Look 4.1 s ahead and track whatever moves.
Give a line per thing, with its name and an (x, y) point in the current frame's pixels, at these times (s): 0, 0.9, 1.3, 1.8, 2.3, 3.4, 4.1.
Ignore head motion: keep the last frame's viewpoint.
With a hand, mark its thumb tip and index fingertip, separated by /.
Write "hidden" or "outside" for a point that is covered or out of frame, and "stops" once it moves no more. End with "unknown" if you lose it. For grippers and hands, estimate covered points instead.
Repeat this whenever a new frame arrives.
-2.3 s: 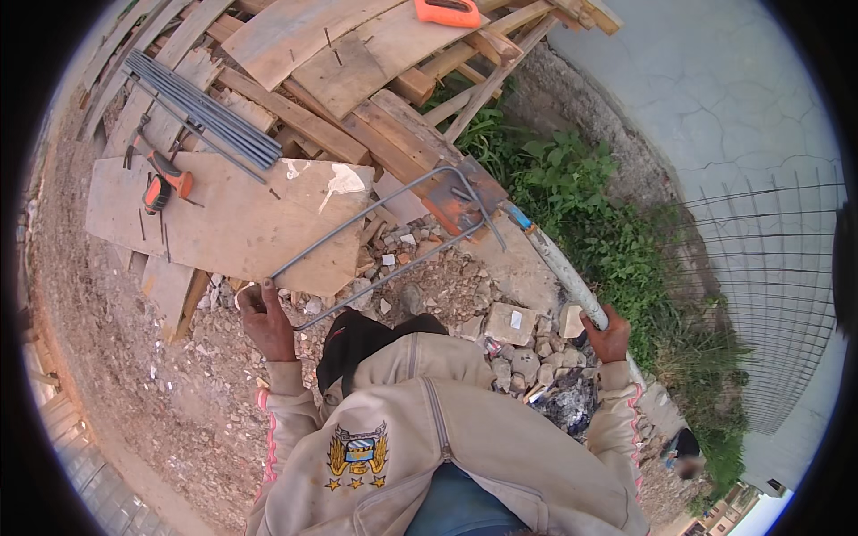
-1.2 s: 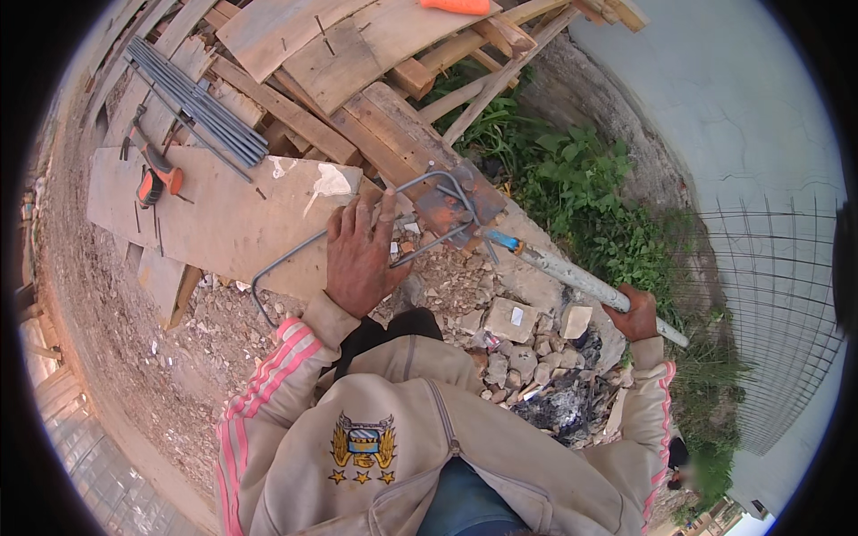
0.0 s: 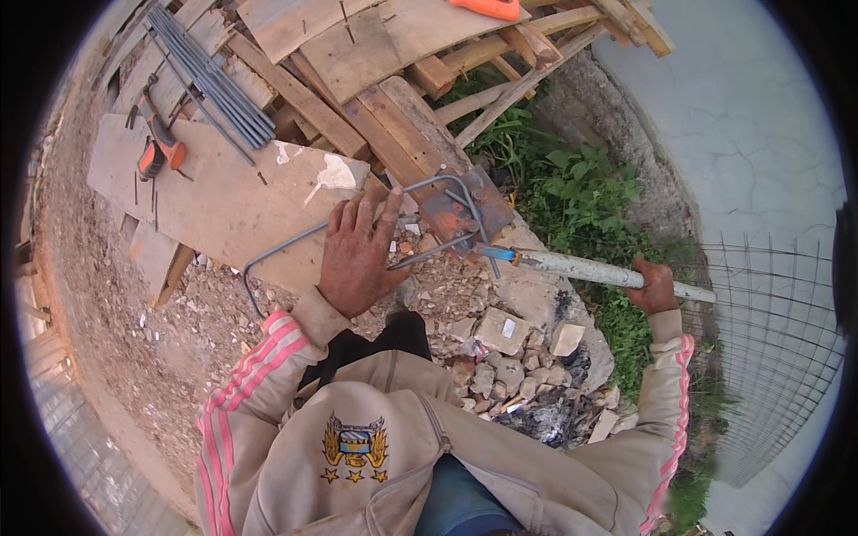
white pipe rebar bender with blue head: (594, 272) (542, 324) (493, 352) (507, 330) (498, 329) (480, 367) (474, 356)
bent rectangular rebar stirrup: (365, 248) (358, 237) (356, 236) (359, 231) (356, 232) (380, 228) (370, 225)
left hand: (402, 265)/(401, 187) (409, 254)/(401, 184) (416, 250)/(407, 185) (424, 241)/(411, 177) (417, 245)/(404, 180) (442, 254)/(439, 210) (431, 248)/(427, 207)
right hand: (625, 282)/(636, 274) (544, 356)/(556, 355) (481, 380)/(494, 384) (492, 389)/(509, 383) (481, 391)/(498, 382) (414, 445)/(429, 450) (414, 442)/(425, 445)

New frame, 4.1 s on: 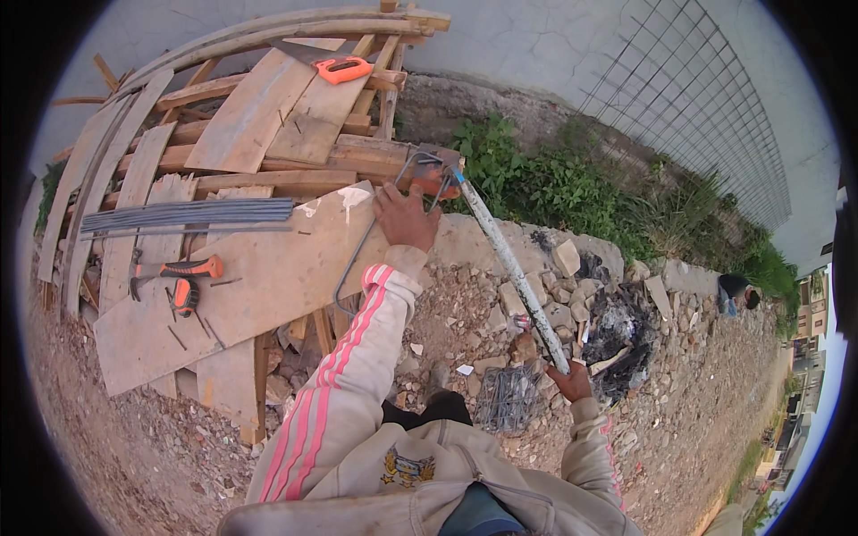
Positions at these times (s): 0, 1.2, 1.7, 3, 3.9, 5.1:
white pipe rebar bender with blue head: (517, 275) (522, 286) (510, 294) (430, 366) (556, 372) (556, 385)
bent rectangular rebar stirrup: (389, 228) (391, 231) (391, 230) (407, 200) (416, 185) (512, 357)
left hand: (434, 209)/(413, 187) (440, 208)/(419, 186) (440, 208)/(418, 184) (427, 205)/(411, 172) (445, 197)/(410, 161) (499, 317)/(543, 270)
right hand: (547, 369)/(556, 369) (551, 383)/(551, 393) (536, 394)/(533, 403) (404, 450)/(411, 427) (502, 448)/(507, 448) (510, 412)/(513, 407)

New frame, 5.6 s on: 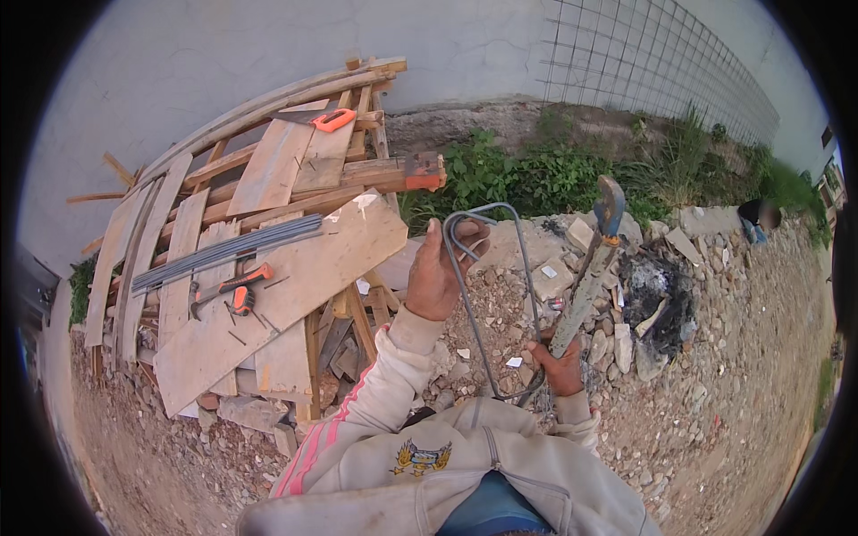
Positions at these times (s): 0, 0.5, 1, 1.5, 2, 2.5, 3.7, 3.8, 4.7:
white pipe rebar bender with blue head: (578, 308) (581, 310) (532, 300) (561, 320) (542, 339) (548, 338) (635, 355) (639, 354) (582, 398)
bent rectangular rebar stirrup: (495, 301) (498, 321) (481, 322) (470, 337) (476, 350) (472, 351) (620, 394) (625, 391) hidden
left hand: (429, 222)/(470, 227) (419, 269)/(447, 286) (383, 272)/(409, 285) (382, 289)/(404, 303) (391, 316)/(411, 325) (389, 316)/(406, 327) (471, 333)/(473, 337) (464, 329)/(466, 333) (440, 367)/(434, 367)
right hand: (531, 344)/(535, 341) (548, 352)/(553, 348) (539, 342)/(551, 330) (527, 362)/(533, 355) (534, 370)/(543, 357) (528, 370)/(537, 355) (624, 394)/(632, 393) (633, 393)/(640, 393) (569, 427)/(575, 427)

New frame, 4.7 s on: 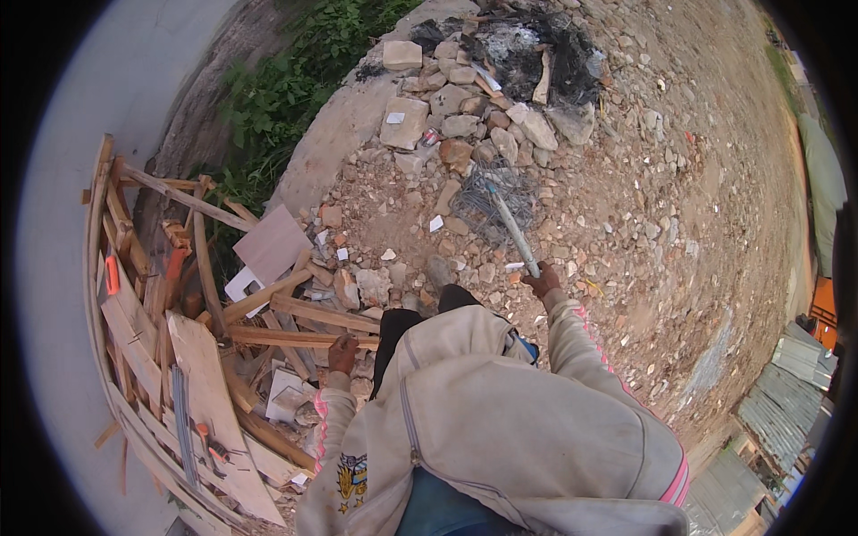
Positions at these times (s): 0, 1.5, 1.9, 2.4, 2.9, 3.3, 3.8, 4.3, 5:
white pipe rebar bender with blue head: (516, 237) (494, 200) (418, 149) (263, 70) (181, 72) (162, 140) (154, 173) (168, 142) (182, 126)
straight steel rebar rod: (191, 432) (191, 432) (191, 432) (191, 432) (188, 447) (190, 449) (128, 430) (119, 357) (129, 314)
left hand: (355, 338)/(355, 336) (349, 338)/(345, 332) (202, 356)/(203, 351) (196, 390)/(206, 403) (192, 414)/(195, 406) (185, 428)/(186, 423) (133, 379)/(136, 372) (112, 335)/(114, 326) (123, 302)/(132, 306)
right hand: (522, 278)/(531, 269) (501, 230)/(507, 230) (481, 241)/(489, 242) (317, 106)/(330, 103) (225, 121)/(233, 110) (208, 137)/(213, 123) (193, 145)/(196, 137) (214, 111)/(220, 101) (233, 93)/(239, 83)

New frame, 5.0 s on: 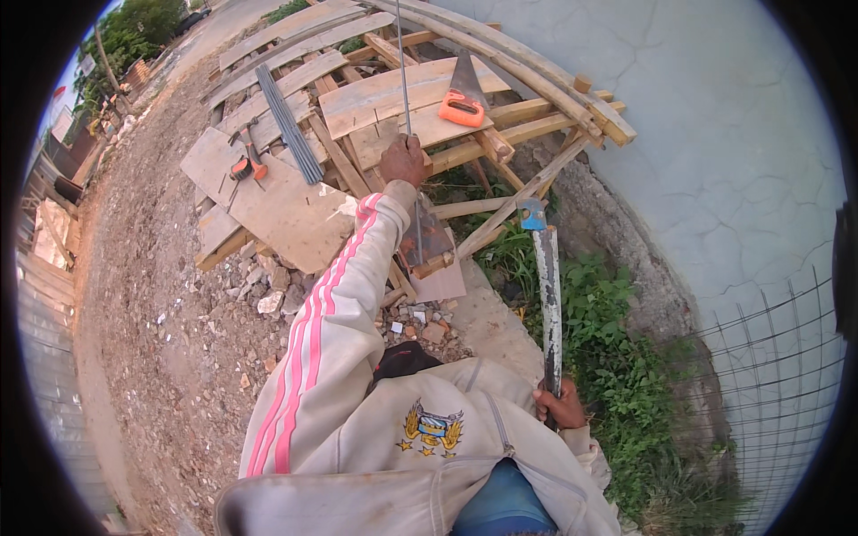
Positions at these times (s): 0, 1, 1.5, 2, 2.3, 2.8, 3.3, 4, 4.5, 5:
white pipe rebar bender with blue head: (551, 311) (563, 311) (550, 313) (541, 313) (521, 309) (546, 293) (536, 310) (539, 310) (542, 321) (528, 376)
straight steel rebar rod: (408, 127) (397, 149) (398, 151) (397, 154) (395, 150) (396, 153) (403, 157) stops
left hand: (414, 137)/(410, 141) (409, 161)/(395, 166) (407, 162)/(399, 171) (407, 173)/(400, 179) (409, 176)/(405, 181) (411, 179)/(409, 182) (411, 182)/(408, 185) (420, 180)/(416, 184) stops
right hand: (534, 394)/(542, 401) (545, 383)/(552, 392) (541, 382)/(549, 385) (540, 372)/(550, 367) (545, 360)/(556, 354) (573, 310)/(578, 295) (565, 328)/(571, 318) (568, 331)/(576, 320) (632, 363)/(643, 357) (570, 467)/(578, 465)

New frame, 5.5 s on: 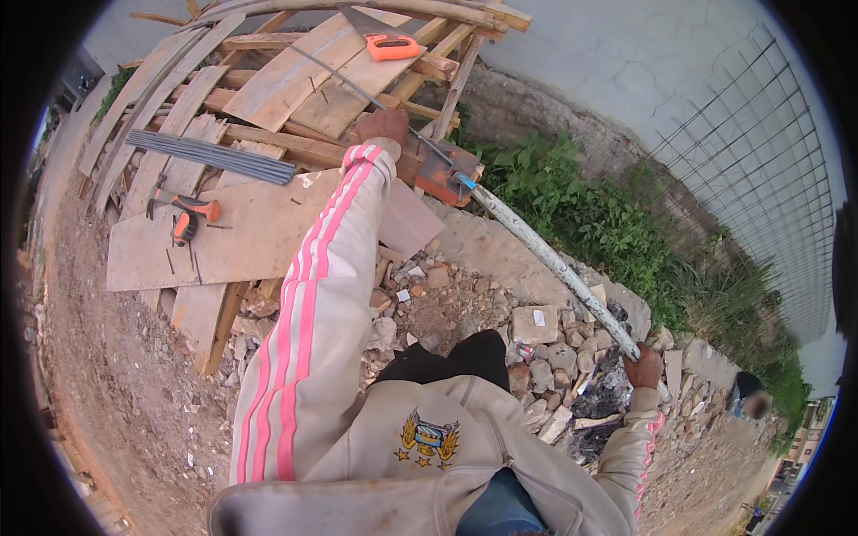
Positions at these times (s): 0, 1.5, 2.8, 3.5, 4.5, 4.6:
white pipe rebar bender with blue head: (566, 275) (525, 336) (487, 349) (415, 350) (390, 344) (394, 344)
straight steel rebar rod: (375, 103) (378, 96) (383, 98) (395, 100) (385, 98) (387, 96)
left hand: (401, 114)/(393, 122) (430, 117)/(419, 115) (432, 118)/(421, 118) (442, 122)/(431, 122) (436, 117)/(426, 117) (437, 116)/(427, 116)
right hand: (625, 356)/(635, 349) (520, 454)/(529, 457) (441, 465)/(452, 470) (312, 442)/(330, 452) (313, 428)/(324, 428) (319, 428)/(330, 429)

